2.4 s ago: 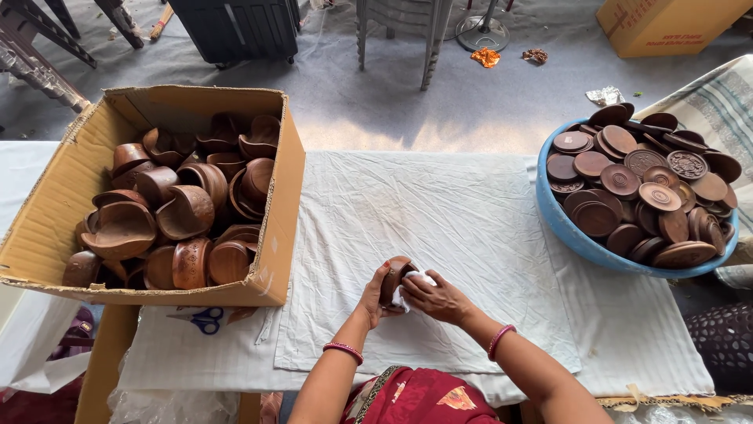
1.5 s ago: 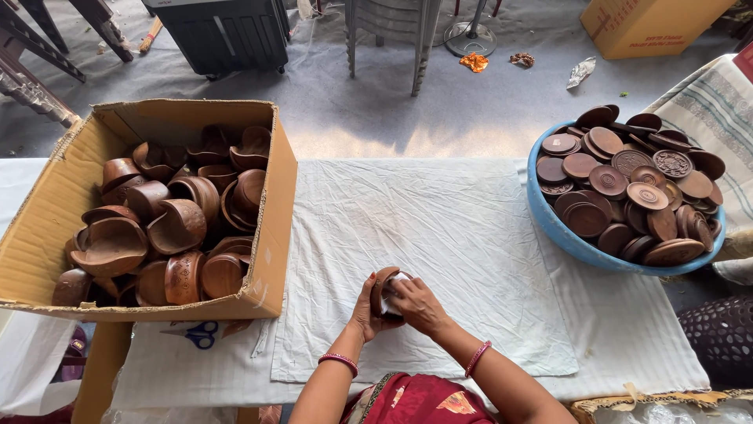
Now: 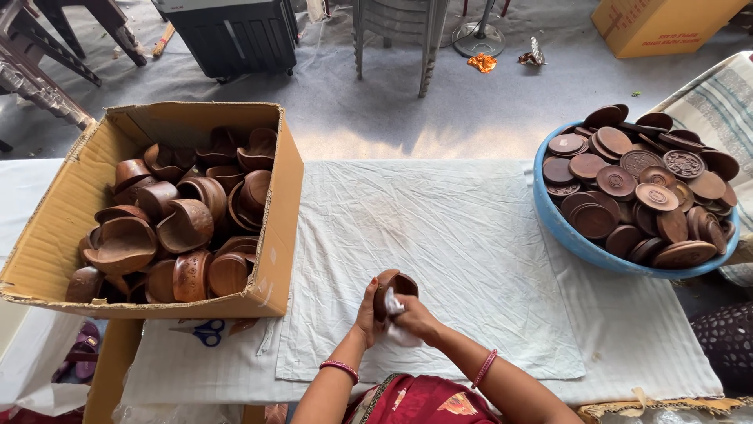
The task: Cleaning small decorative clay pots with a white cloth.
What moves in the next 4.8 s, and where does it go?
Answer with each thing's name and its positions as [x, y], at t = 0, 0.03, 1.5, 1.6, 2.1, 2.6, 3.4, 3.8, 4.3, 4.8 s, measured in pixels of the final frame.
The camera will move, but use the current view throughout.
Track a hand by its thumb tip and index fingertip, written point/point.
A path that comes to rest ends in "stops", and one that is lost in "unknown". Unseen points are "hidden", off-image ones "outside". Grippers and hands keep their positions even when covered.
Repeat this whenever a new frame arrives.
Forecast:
small brown pot: [394, 296] [394, 296] [388, 294] [389, 294] [384, 296] [384, 295] [401, 284] stops
white wiping cloth: [398, 318] [399, 323] [427, 288] [424, 280] [400, 271] [393, 287] [420, 279] [399, 288] [405, 285] [408, 289]
left hand: [371, 279]/[399, 282] [371, 281]/[398, 283] [359, 273]/[380, 275] [362, 273]/[379, 275] [359, 281]/[378, 280] [363, 282]/[380, 277] [413, 292]/[405, 290] [401, 315]/[391, 283] [404, 311]/[371, 269] [406, 313]/[372, 269]
right hand: [397, 315]/[384, 301] [395, 317]/[384, 306] [412, 285]/[412, 289] [415, 273]/[425, 275] [393, 296]/[388, 275] [387, 282]/[391, 261] [419, 253]/[415, 263] [405, 287]/[404, 277] [393, 292]/[384, 275] [398, 302]/[383, 293]

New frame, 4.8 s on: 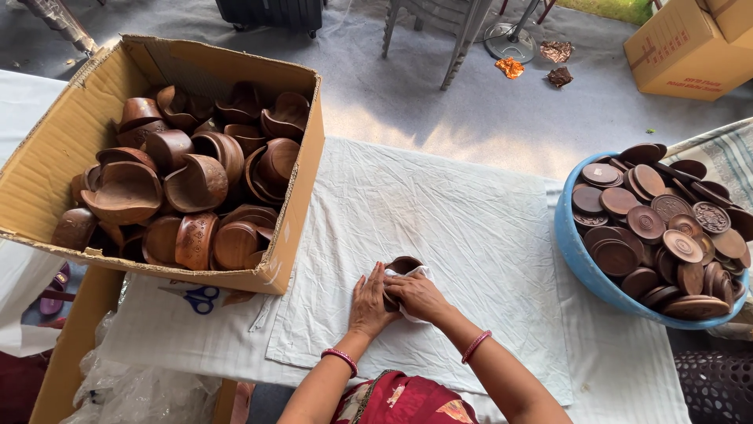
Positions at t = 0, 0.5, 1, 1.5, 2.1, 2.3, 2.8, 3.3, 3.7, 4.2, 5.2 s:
white wiping cloth: [411, 289] [420, 289] [399, 288] [395, 273] [396, 287] [396, 292] [396, 293] [413, 287] [397, 292] [408, 278] [401, 286]
left hand: [404, 312]/[379, 262] [398, 312]/[381, 265] [396, 313]/[384, 264] [402, 315]/[383, 266] [405, 319]/[383, 272] [409, 327]/[383, 267] [403, 324]/[385, 268] [401, 325]/[386, 268] [411, 328]/[385, 268] stops
right hand: [398, 300]/[384, 288] [401, 290]/[401, 284] [392, 294]/[390, 289] [395, 286]/[393, 279] [403, 293]/[406, 288] [406, 285]/[402, 278] [406, 292]/[408, 287] [398, 297]/[399, 291] [395, 295]/[392, 287] [406, 285]/[399, 265] [400, 313]/[381, 303]

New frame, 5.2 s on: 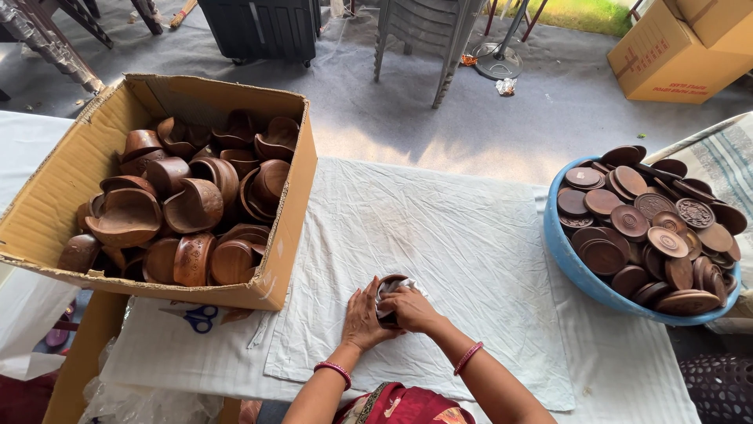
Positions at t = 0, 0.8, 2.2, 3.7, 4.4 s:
white wiping cloth: [397, 296] [391, 294] [391, 298] [383, 300] [387, 308]
right hand: [397, 323]/[378, 313] [391, 283]/[391, 274] [398, 309]/[401, 302] [395, 317]/[380, 306] [382, 316]/[387, 307]

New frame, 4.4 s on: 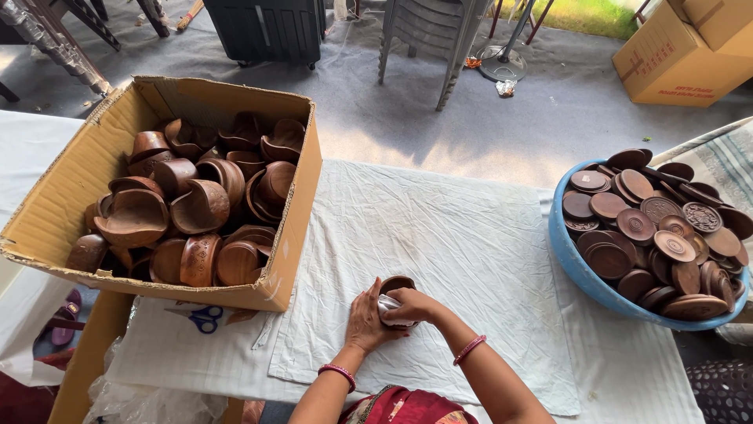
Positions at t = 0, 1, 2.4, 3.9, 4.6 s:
small brown pot: [398, 298] [400, 298] [383, 271] [384, 286] [381, 284]
white wiping cloth: [392, 310] [388, 305] [380, 281] [380, 275] [368, 276]
left hand: [406, 336]/[375, 277] [408, 333]/[378, 277] [354, 275]/[373, 278] [362, 275]/[383, 283] [342, 273]/[380, 277]
right hand: [387, 318]/[392, 309] [394, 310]/[399, 310] [368, 312]/[375, 279] [374, 274]/[373, 259] [360, 287]/[358, 276]

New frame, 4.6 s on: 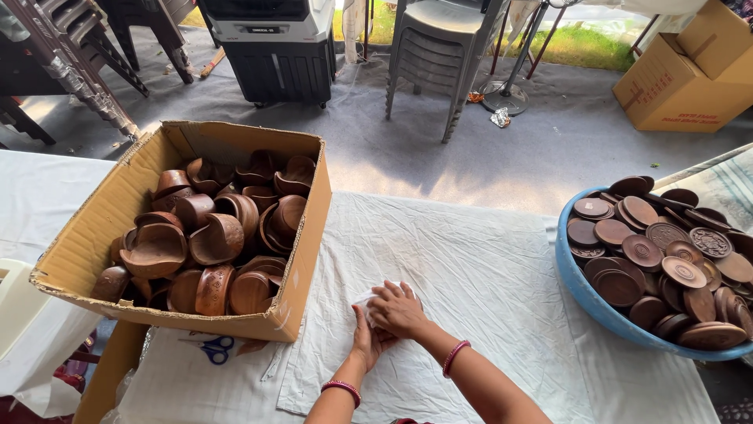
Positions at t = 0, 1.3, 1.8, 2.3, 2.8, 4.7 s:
white wiping cloth: [378, 307] [386, 290] [399, 297] [405, 307] [408, 302] [392, 301]
left hand: [352, 305]/[390, 309] [364, 306]/[394, 313] [377, 304]/[390, 307] outside outside unknown
right hand: [370, 319]/[368, 308] [377, 303]/[379, 291] [382, 320]/[384, 295] [398, 328]/[394, 309] [398, 320]/[400, 299] [386, 322]/[383, 301]

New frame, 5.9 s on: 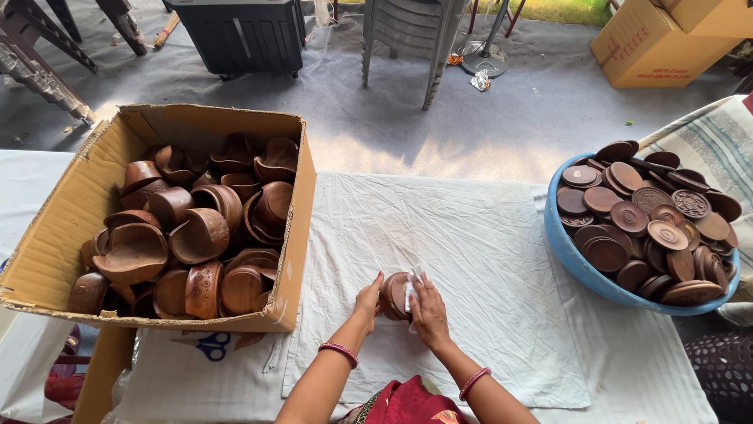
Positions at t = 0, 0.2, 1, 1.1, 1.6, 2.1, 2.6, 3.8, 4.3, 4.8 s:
white wiping cloth: [413, 290] [408, 290] [420, 308] [417, 304] [388, 300] [386, 290] [379, 287] [386, 286] [386, 301] [398, 280]
left hand: [383, 272]/[392, 285] [375, 270]/[396, 277] [418, 315]/[410, 294] [409, 319]/[405, 301] [379, 319]/[368, 283] [384, 317]/[361, 274] [390, 328]/[362, 276] [391, 327]/[365, 278] [390, 327]/[368, 279] [389, 324]/[373, 282]
right hand: [410, 299]/[414, 278] [382, 298]/[382, 281] [430, 284]/[412, 282] [429, 278]/[419, 274] [382, 310]/[382, 306] [383, 307]/[389, 297] [379, 307]/[376, 298] [390, 295]/[387, 278] [391, 296]/[379, 274] [403, 291]/[401, 270]

